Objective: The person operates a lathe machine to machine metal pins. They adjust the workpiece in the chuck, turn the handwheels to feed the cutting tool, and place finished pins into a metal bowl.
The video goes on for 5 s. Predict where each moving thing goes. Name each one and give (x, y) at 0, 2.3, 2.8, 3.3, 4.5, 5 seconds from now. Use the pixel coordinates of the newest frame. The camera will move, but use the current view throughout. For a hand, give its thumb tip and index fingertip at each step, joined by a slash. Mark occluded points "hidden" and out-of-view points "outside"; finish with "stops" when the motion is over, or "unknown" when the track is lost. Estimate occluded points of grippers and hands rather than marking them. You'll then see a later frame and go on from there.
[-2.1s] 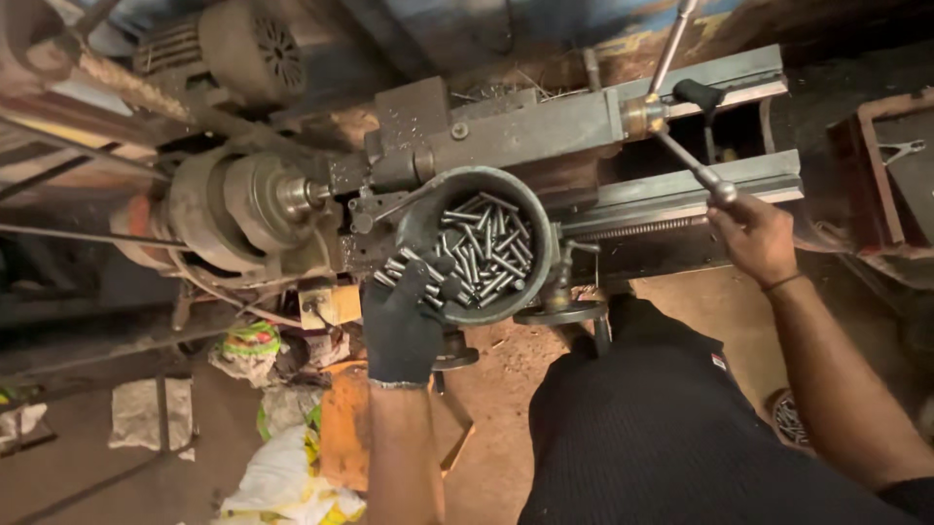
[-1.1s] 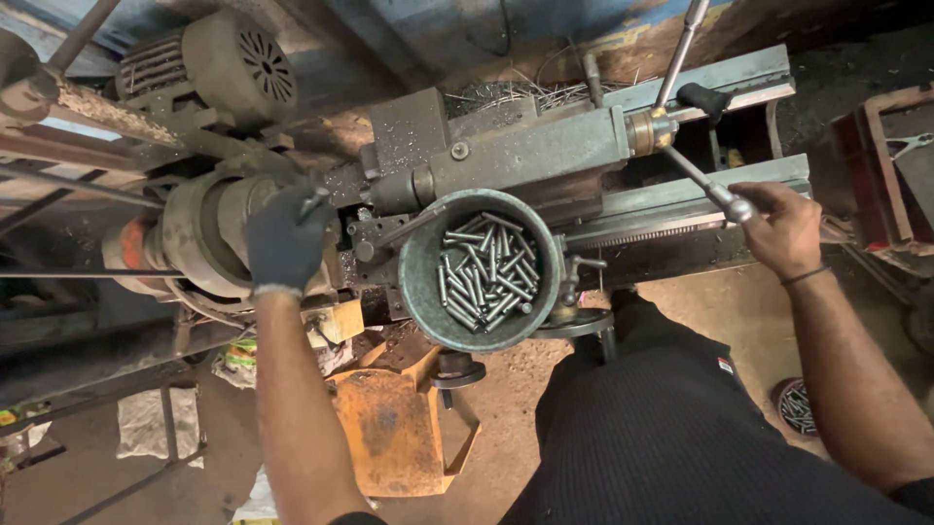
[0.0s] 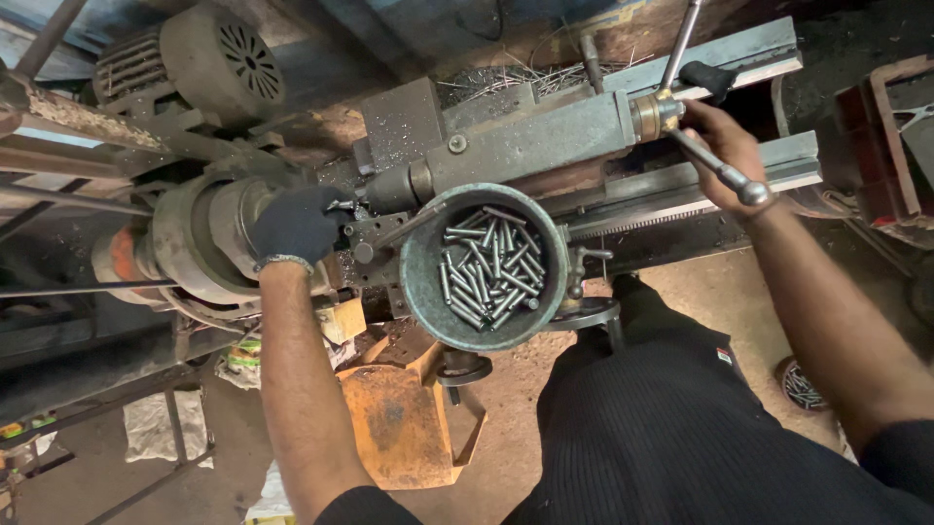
handful of metal pins: (340, 207) hidden (436, 444) hidden (442, 434) (387, 357)
spoked tailstock handwheel: (668, 114) hidden (703, 177) (707, 187) (800, 197) (809, 197)
small cross-slide handwheel: (463, 372) (479, 391) (484, 403) (489, 402) (520, 417) (520, 417)
left hand: (337, 214)/(348, 196) (463, 395)/(476, 395) (439, 424)/(457, 436) (485, 400)/(503, 410) (424, 432)/(430, 407) (399, 340)/(384, 332)

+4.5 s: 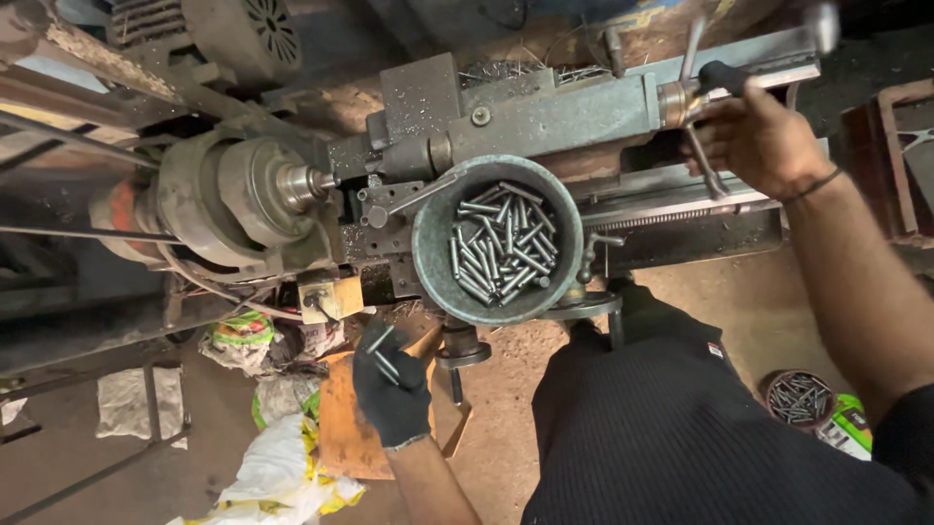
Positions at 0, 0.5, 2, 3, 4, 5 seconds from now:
handful of metal pins: (384, 356) (331, 264) hidden hidden hidden (407, 397)
spoked tailstock handwheel: (692, 104) (694, 103) (696, 115) (715, 116) (716, 118) (725, 114)
small cross-slide handwheel: (463, 354) (463, 354) (463, 354) (474, 363) (480, 366) (487, 367)
left hand: (366, 351)/(375, 331) (344, 248)/(331, 241) (365, 192)/(370, 176) (471, 383)/(481, 379) (451, 385)/(462, 392) (396, 389)/(396, 373)
right hand: (738, 92)/(703, 118) (695, 126)/(687, 117) (887, 98)/(834, 159) (806, 30)/(796, 33) (814, 28)/(792, 55) (794, 156)/(768, 178)

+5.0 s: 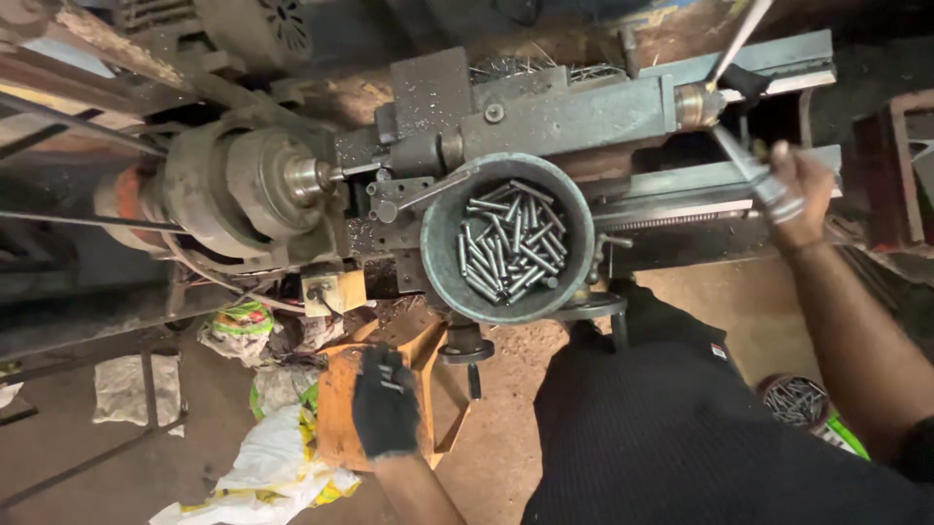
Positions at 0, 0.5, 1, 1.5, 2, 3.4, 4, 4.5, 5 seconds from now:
handful of metal pins: (388, 378) (323, 192) hidden hidden hidden hidden hidden hidden (369, 206)
spoked tailstock handwheel: (709, 105) (716, 108) (708, 108) (705, 110) (705, 112) hidden hidden (731, 122) (728, 111)
left hand: (377, 370)/(378, 355) (342, 197)/(337, 187) (364, 156)/(367, 135) (367, 169)/(377, 149) (355, 168)/(373, 151) (433, 365)/(445, 372) (437, 366)/(450, 368) (399, 384)/(406, 379) (375, 219)/(365, 196)
right hand: (775, 148)/(750, 170) (736, 94)/(691, 122) (733, 93)/(701, 99) (730, 98)/(700, 103) outside/(879, 170) unknown

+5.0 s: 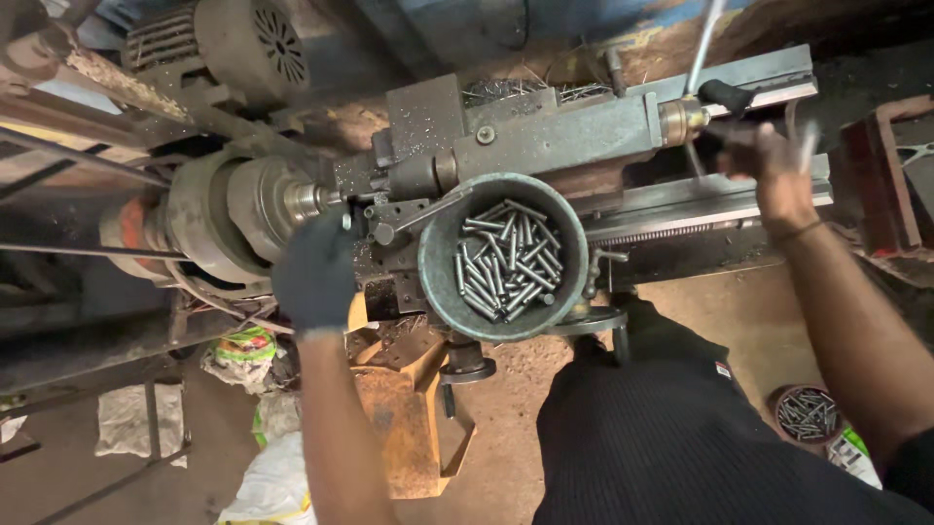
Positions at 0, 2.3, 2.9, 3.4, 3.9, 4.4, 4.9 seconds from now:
handful of metal pins: (344, 222) hidden hidden hidden (428, 404) hidden hidden
left hand: (351, 234)/(340, 211) (465, 374)/(456, 388) (461, 376)/(454, 389) (457, 408)/(462, 390) (432, 408)/(431, 393) (350, 228)/(349, 207) (366, 183)/(375, 166)
right hand: (769, 120)/(728, 139) (756, 25)/(767, 28) (760, 26)/(770, 31) (819, 124)/(776, 159) (766, 129)/(726, 142) (705, 139)/(695, 131) (705, 136)/(700, 130)

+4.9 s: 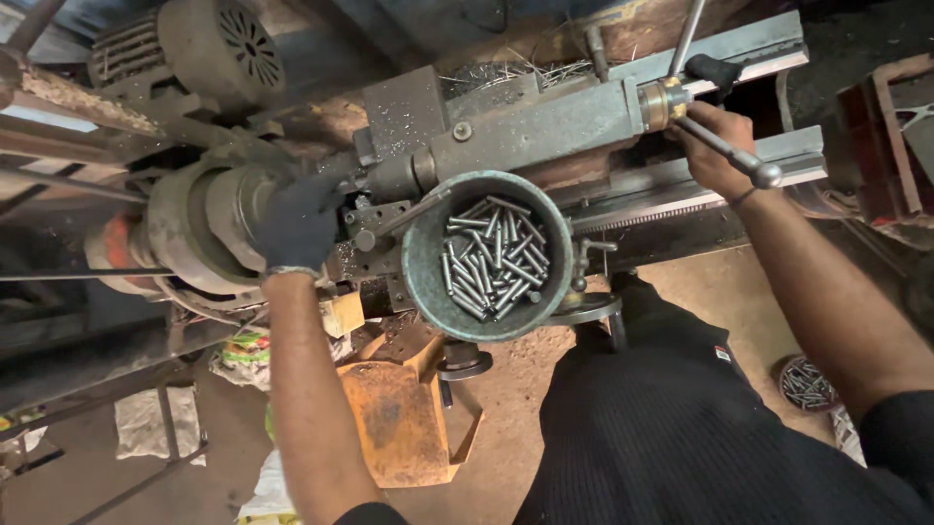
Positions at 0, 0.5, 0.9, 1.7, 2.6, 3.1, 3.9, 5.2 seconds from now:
spoked tailstock handwheel: (676, 102) (676, 99) (677, 104) (668, 110) (670, 112) (672, 113) (702, 85) (702, 88)
left hand: (334, 194)/(341, 176) (346, 202)/(355, 186) (344, 203)/(352, 183) (464, 383)/(478, 387) (468, 373)/(436, 362) (483, 360)/(470, 355) (413, 350)/(387, 352) (343, 192)/(350, 179)
right hand: (677, 123)/(671, 118) (751, 139)/(732, 158) (813, 144)/(785, 171) (719, 7)/(732, 7) unknown

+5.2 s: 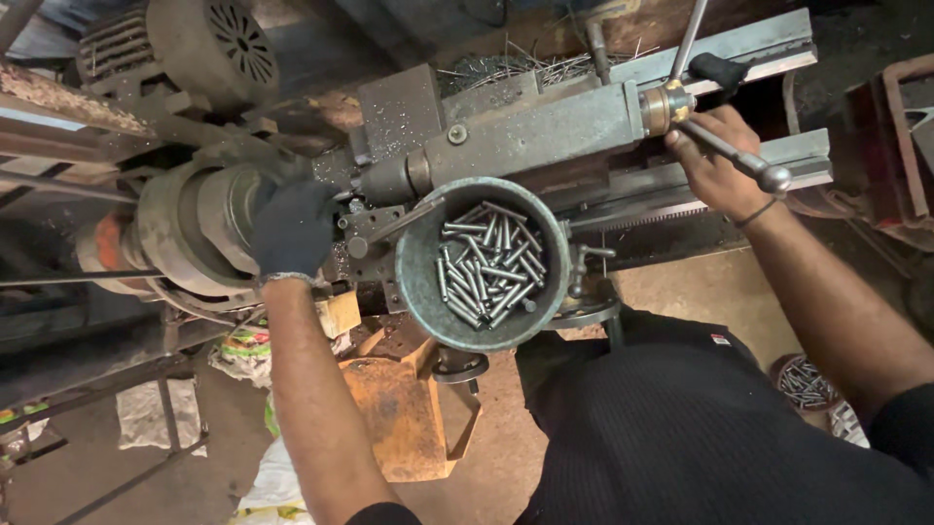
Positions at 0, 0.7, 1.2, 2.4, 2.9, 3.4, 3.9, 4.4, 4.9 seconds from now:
left hand: (328, 204)/(335, 191) (331, 207)/(331, 189) (435, 359)/(456, 344) (485, 367)/(436, 365) (468, 370)/(454, 369) (423, 350)/(419, 358) (494, 245)/(498, 243) (526, 252)/(524, 244) (535, 255)/(532, 238)
right hand: (672, 139)/(676, 124) (810, 119)/(765, 152) (692, 149)/(679, 180) (691, 151)/(679, 180) (664, 141)/(681, 148) (745, 33)/outside (693, 86)/(680, 66) (704, 100)/(681, 79) (697, 100)/(680, 77)

